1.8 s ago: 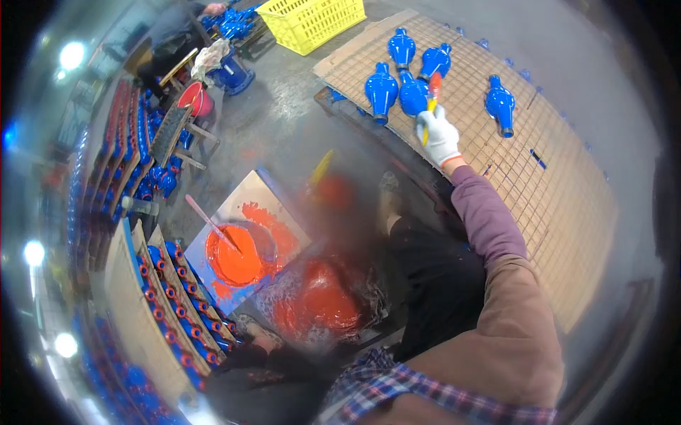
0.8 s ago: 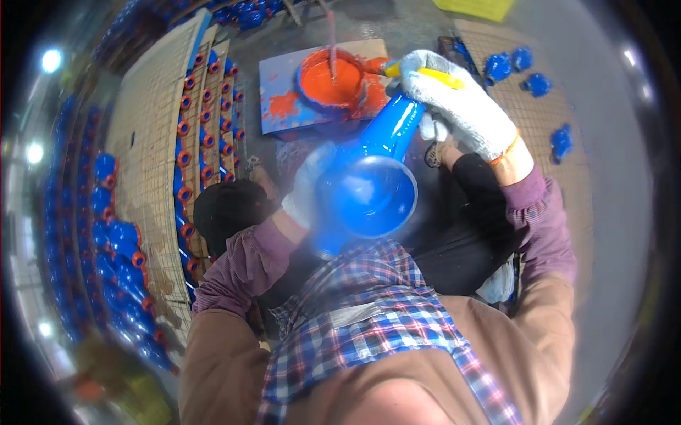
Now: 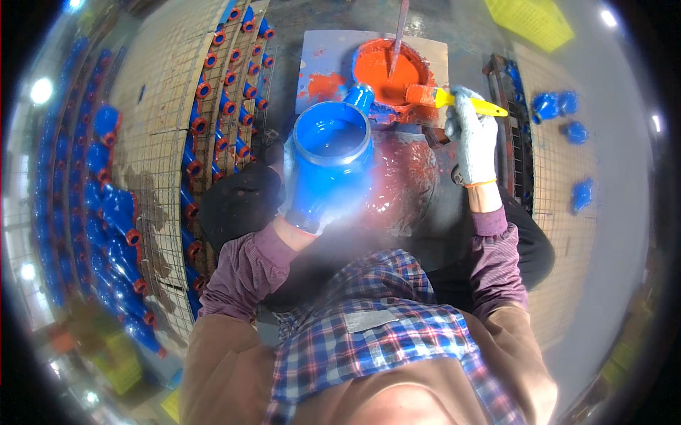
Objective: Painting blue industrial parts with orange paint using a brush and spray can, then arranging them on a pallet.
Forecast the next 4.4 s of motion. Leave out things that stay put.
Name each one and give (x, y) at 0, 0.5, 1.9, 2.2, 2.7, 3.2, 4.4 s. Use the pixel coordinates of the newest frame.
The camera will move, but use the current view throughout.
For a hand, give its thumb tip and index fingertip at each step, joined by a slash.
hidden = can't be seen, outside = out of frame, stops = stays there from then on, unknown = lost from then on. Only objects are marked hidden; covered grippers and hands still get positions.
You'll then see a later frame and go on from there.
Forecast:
yellow-handled paintbrush: (451, 100) (397, 215) (371, 211) (370, 217) (354, 221) (356, 214) (351, 204)
blue metal valve housing: (332, 154) (319, 153) (344, 151) (349, 145) (347, 136) (339, 129) (337, 132)
silver spray paint can: hidden hidden (532, 215) (534, 222) (434, 292) (412, 280) (482, 303)
left hand: (293, 132)/(352, 126) (326, 146)/(372, 147) (353, 154)/(381, 147) (333, 145)/(381, 147) (306, 142)/(366, 134) (300, 130)/(352, 121) (302, 126)/(356, 129)
right hand: (460, 99)/(452, 94) (394, 215)/(394, 211) (542, 221)/(555, 226) (570, 218)/(590, 195) (429, 244)/(478, 163) (387, 234)/(368, 181) (478, 240)/(500, 182)

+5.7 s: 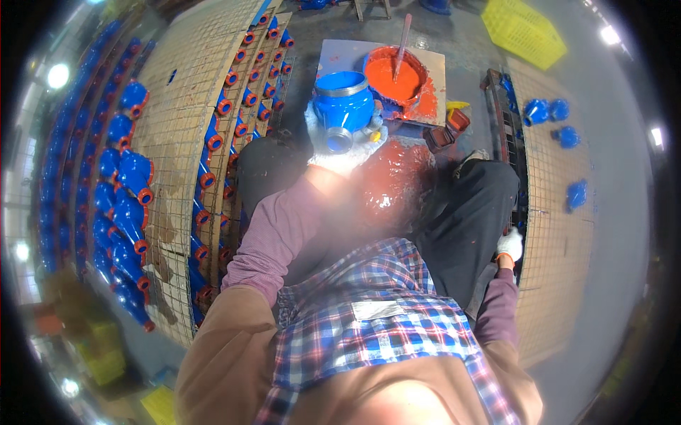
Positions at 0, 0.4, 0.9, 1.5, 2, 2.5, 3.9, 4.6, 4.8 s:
yellow-handled paintbrush: (375, 136) (395, 156) (458, 134) (429, 94) (446, 124) (438, 137) (462, 163) (462, 115) (443, 102)
blue metal valve housing: (343, 106) (355, 116) (348, 144) (344, 173) (354, 171) (351, 173) (363, 167) (352, 170) (355, 167)
silver spray paint can: (512, 233) (518, 251) hidden hidden hidden hidden hidden hidden hidden
left hand: (310, 99)/(361, 91) (328, 104)/(381, 102) (309, 119)/(357, 126) (331, 171)/(335, 157) (342, 184)/(369, 151) (340, 187)/(373, 153) (333, 154)/(348, 140) (354, 153)/(359, 143) (362, 195)/(361, 144)
right hand: (503, 231)/(509, 233) (408, 183)/(411, 159) (457, 130)/(458, 123) (424, 92)/(432, 92) (448, 116)/(447, 122) (428, 142)/(432, 135) (464, 174)/(469, 159) (465, 107)/(464, 105) (446, 88)/(445, 99)

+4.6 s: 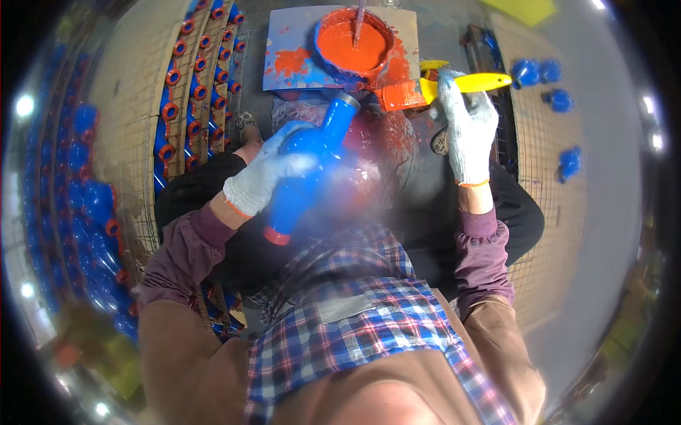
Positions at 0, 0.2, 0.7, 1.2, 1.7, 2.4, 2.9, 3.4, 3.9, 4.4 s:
yellow-handled paintbrush: (438, 89) (414, 74) (391, 39) (427, 53) (382, 74) (432, 169) (420, 184) (417, 77) (417, 161) (416, 185)
blue metal valve housing: (309, 168) (312, 163) (302, 141) (308, 122) (341, 164) (329, 149) (327, 140) (329, 143) (330, 154) (317, 140)
left hand: (306, 152)/(316, 131) (323, 196)/(316, 135) (313, 158)/(302, 108) (322, 159)/(305, 106) (330, 203)/(353, 212) (343, 157)/(303, 121) (290, 109)/(339, 113) (346, 160)/(310, 111) (318, 124)/(323, 114) (280, 116)/(346, 119)
right hand: (442, 80)/(441, 75) (417, 57)/(416, 69) (384, 35)/(399, 36) (425, 43)/(430, 48) (375, 60)/(372, 65) (414, 169)/(423, 156) (420, 192)/(418, 183) (411, 71)/(416, 62) (391, 162)/(402, 145) (417, 198)/(406, 184)

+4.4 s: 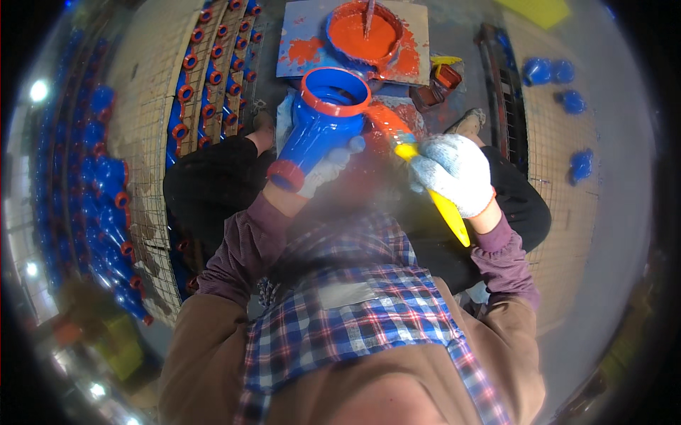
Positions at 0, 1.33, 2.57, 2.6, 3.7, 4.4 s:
yellow-handled paintbrush: (417, 166) (409, 98) (469, 133) (472, 135) (434, 122) (429, 146)
blue metal valve housing: (322, 120) (327, 154) (331, 158) (333, 161) (321, 153) (332, 179)
left hand: (288, 96)/(351, 100) (335, 183)/(338, 127) (320, 199)/(330, 116) (321, 201)/(325, 115) (316, 168)/(344, 126) (296, 143)/(326, 144)
right hand: (419, 180)/(406, 163) (395, 103)/(408, 95) (475, 142)/(478, 127) (480, 147)/(482, 132) (429, 121)/(434, 110) (428, 159)/(434, 144)

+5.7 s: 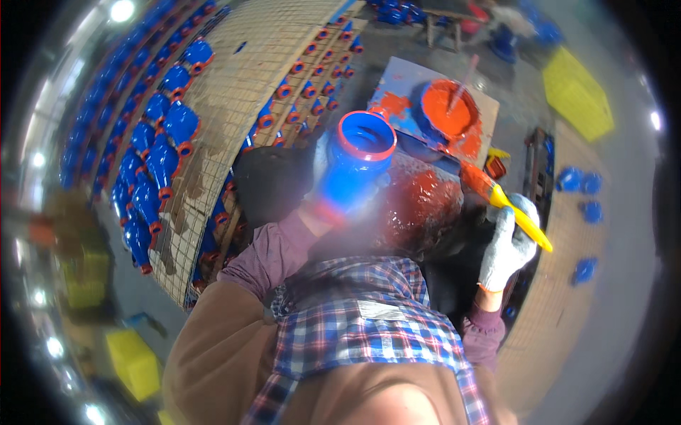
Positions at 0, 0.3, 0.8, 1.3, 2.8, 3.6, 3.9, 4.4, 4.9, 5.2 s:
yellow-handled paintbrush: (504, 203) (500, 186) (488, 180) (474, 155) (474, 235) (495, 206) (504, 175) (493, 169) (563, 211) (579, 289)
blue metal valve housing: (356, 159) (330, 143) (309, 142) (368, 191) (403, 150) (391, 112) (278, 65) (205, 95) stops
left hand: (340, 132)/(376, 140) (297, 118)/(358, 126) (292, 130)/(344, 131) (368, 170)/(401, 181) (374, 124)/(404, 130) (358, 89)/(388, 100) (261, 44)/(278, 48) (216, 82)/(203, 86) (270, 87)/(253, 76) (278, 88)/(266, 78)
right hand: (502, 209)/(512, 196) (500, 195)/(508, 180) (486, 187)/(495, 174) (466, 166)/(476, 146) (464, 237)/(483, 230) (485, 219)/(494, 208) (501, 183)/(507, 173) (487, 178)/(493, 165) (548, 218)/(559, 201) (570, 282)/(577, 282)

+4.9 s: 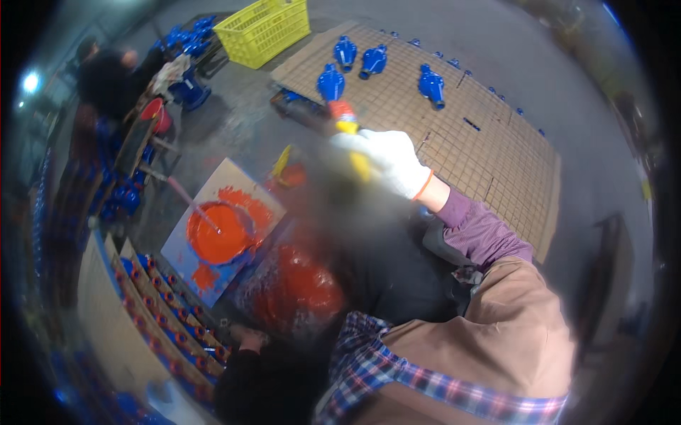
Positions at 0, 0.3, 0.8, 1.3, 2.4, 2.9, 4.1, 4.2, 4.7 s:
yellow-handled paintbrush: (351, 140) (448, 100) (454, 99) (437, 80) (289, 231) (294, 224) (262, 238) (255, 255) (262, 268)
blue metal valve housing: (431, 85) (431, 85) (435, 87) (421, 113) (273, 349) (229, 327) (273, 351) (275, 344) (281, 341)
left hand: (170, 382)/(158, 387) (172, 377)/(162, 380) (188, 360)/(171, 360) (220, 352)/(201, 349) (237, 363)/(262, 322) (186, 339)/(217, 303) (289, 348)/(275, 342) (301, 356)/(302, 347) (289, 344)/(293, 335)
right hand: (353, 162)/(336, 147) (438, 110)/(441, 100) (443, 95)/(447, 93) (428, 97)/(432, 80) (293, 199)/(275, 220) (296, 209)/(288, 216) (257, 224)/(265, 236) (244, 246)/(253, 251) (261, 277)/(250, 263)

